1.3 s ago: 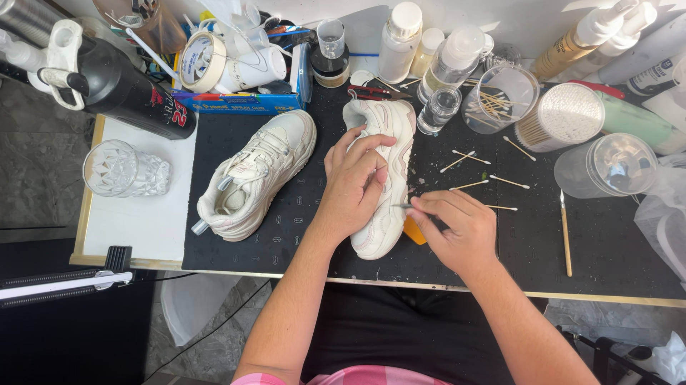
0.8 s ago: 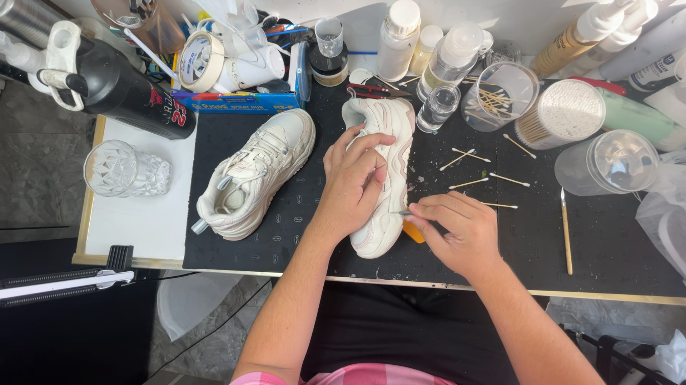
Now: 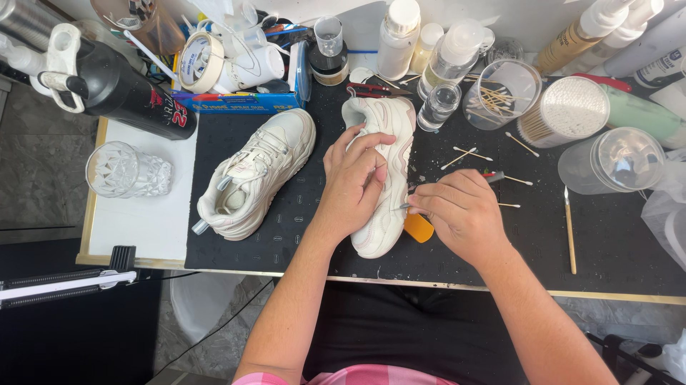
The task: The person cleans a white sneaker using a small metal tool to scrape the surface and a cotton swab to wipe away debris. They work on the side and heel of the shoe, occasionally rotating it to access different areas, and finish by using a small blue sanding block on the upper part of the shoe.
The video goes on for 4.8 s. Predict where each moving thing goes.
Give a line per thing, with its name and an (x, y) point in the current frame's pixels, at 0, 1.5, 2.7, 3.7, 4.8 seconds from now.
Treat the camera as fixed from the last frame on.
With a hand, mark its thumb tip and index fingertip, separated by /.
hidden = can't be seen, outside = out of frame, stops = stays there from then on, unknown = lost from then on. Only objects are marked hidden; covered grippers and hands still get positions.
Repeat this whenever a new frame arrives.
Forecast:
grey metal utility knife: (450, 191) (496, 224) (495, 220) (473, 206) (473, 206)
wooden cotton swab: (514, 180) (514, 180) (514, 180) (515, 166) (473, 106)
left hand: (380, 178)/(376, 178) (384, 174)/(392, 169) (404, 220)/(395, 183) (374, 189)/(359, 151) (365, 191)/(374, 156)
right hand: (417, 207)/(416, 203) (403, 239)/(399, 203) (497, 213)/(505, 216) (524, 176)/(527, 174) (483, 113)/(484, 110)

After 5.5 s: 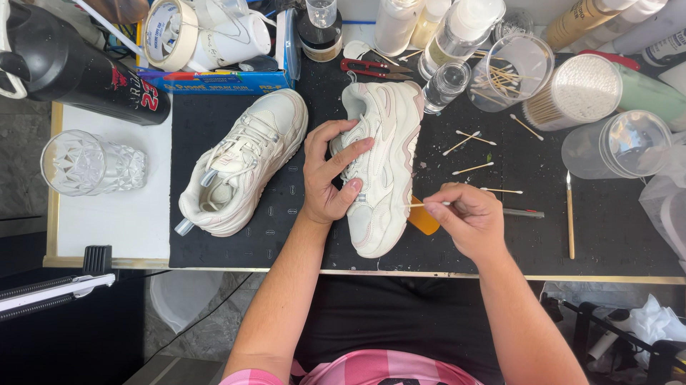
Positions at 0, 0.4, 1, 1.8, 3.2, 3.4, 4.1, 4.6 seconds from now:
grey metal utility knife: (508, 212) (508, 212) (508, 212) (508, 212) (508, 212) (497, 217) (479, 220) (439, 222)
wooden cotton swab: (429, 204) (424, 209) (485, 137) (447, 174) (463, 165) stops
right hand: (429, 207)/(430, 204) (424, 208)/(426, 208) (492, 138)/(496, 139) (458, 173)/(461, 167) (488, 193)/(499, 172) (481, 223)/(488, 203) (464, 227)/(467, 211) (435, 227)/(439, 208)

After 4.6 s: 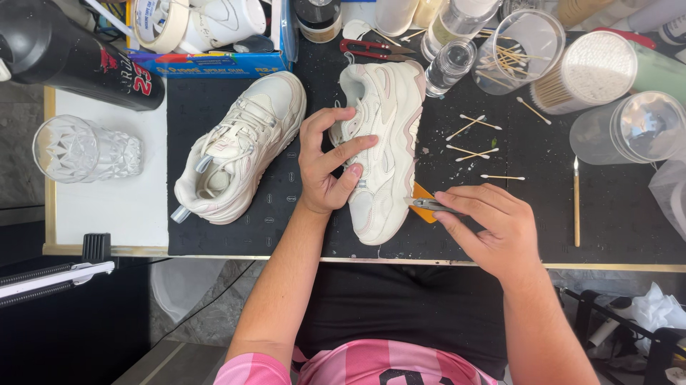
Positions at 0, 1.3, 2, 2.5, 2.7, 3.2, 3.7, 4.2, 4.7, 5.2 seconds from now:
grey metal utility knife: (446, 207) (441, 200) (441, 196) (441, 197) (442, 197) (442, 197) (443, 199) (440, 198) (442, 195) (445, 181)
right hand: (437, 214)/(442, 195) (433, 205)/(434, 190) (426, 202)/(435, 189) (427, 200)/(436, 187) (427, 200)/(434, 187) (428, 199)/(436, 187) (428, 200)/(437, 188) (423, 201)/(434, 190) (427, 194)/(436, 183) (432, 179)/(435, 175)

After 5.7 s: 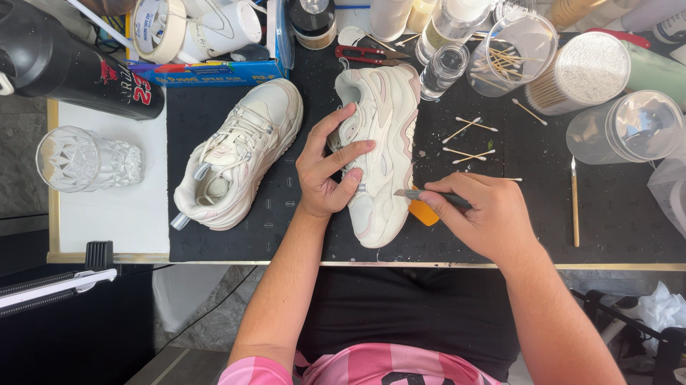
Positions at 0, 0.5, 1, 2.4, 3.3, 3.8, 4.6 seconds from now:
white sneaker: (379, 153) (381, 154) (363, 156) (373, 173) (385, 171) (371, 188) (355, 165)
grey metal utility knife: (441, 199) (464, 211) (490, 180) (504, 186) stops
left hand: (361, 171)/(370, 145) (377, 175)/(375, 134) (413, 226)/(406, 189) (378, 108)/(362, 70) (392, 97)/(366, 93) (398, 125)/(381, 103) (410, 148)/(374, 98)
right hand: (423, 198)/(430, 188) (444, 214)/(452, 198) (486, 186)/(489, 166) (414, 206)/(411, 180) (403, 164)/(421, 162) (399, 212)/(397, 187) (366, 249)/(389, 191)

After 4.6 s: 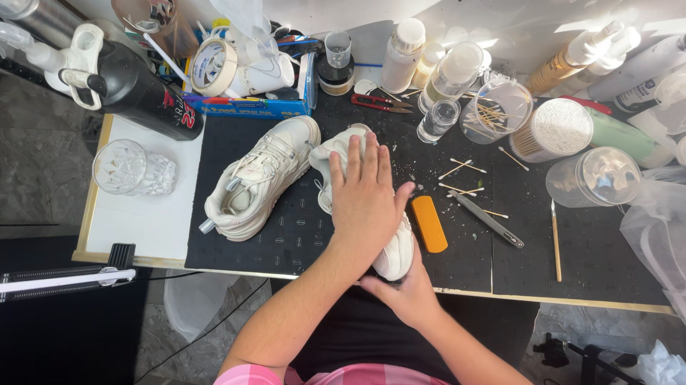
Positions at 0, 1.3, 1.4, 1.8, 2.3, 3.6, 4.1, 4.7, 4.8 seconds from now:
white sneaker: (364, 201) (354, 189) (354, 188) (366, 188) (362, 185) stops
left hand: (412, 188)/(383, 147) (480, 260)/(472, 199) (477, 243)/(467, 186) (402, 192)/(398, 183) (380, 244)/(376, 199) (374, 245)/(373, 201) stops
right hand: (371, 278)/(392, 226) (366, 261)/(376, 236) (367, 260)/(382, 233) (365, 247)/(386, 214) (459, 210)/(456, 194) (502, 114)/(501, 114) (504, 120)/(504, 112) (496, 170)/(493, 164) (490, 185)/(487, 180)

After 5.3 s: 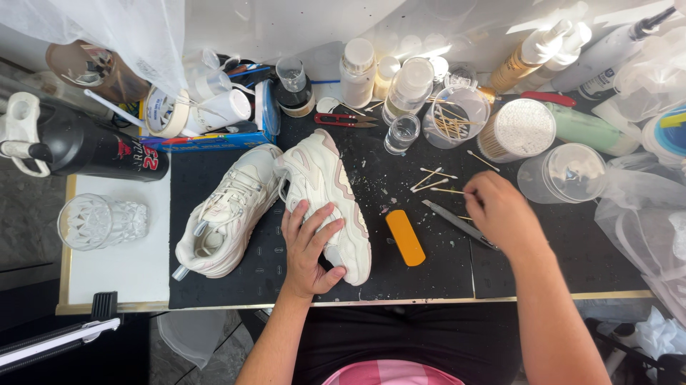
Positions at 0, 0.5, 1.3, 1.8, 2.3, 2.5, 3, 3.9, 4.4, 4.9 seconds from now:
white sneaker: (327, 205) (329, 202) (343, 179) (344, 178) (344, 178) (344, 176) (353, 175) (347, 175) stops
grey metal utility knife: (461, 224) (461, 224) (461, 224) (461, 224) (461, 224) (461, 224) (454, 225) (440, 225) stops
wooden cotton swab: (450, 191) (418, 120) (417, 214) (422, 229) (421, 225) (453, 199) (454, 189) stops
left hand: (346, 268)/(343, 221) (370, 298)/(343, 220) (400, 255)/(363, 191) (401, 251)/(369, 189) (401, 256)/(367, 188) (395, 247)/(371, 188) (382, 252)/(391, 195) (389, 254)/(384, 195) stops
right hand: (466, 197)/(469, 191) (434, 125)/(430, 117) (427, 218)/(430, 211) (418, 237)/(416, 228) (418, 231)/(420, 225) (448, 200)/(452, 197) (441, 228)/(447, 216) (406, 228)/(410, 224) (406, 228)/(408, 222) (406, 232)/(409, 228)

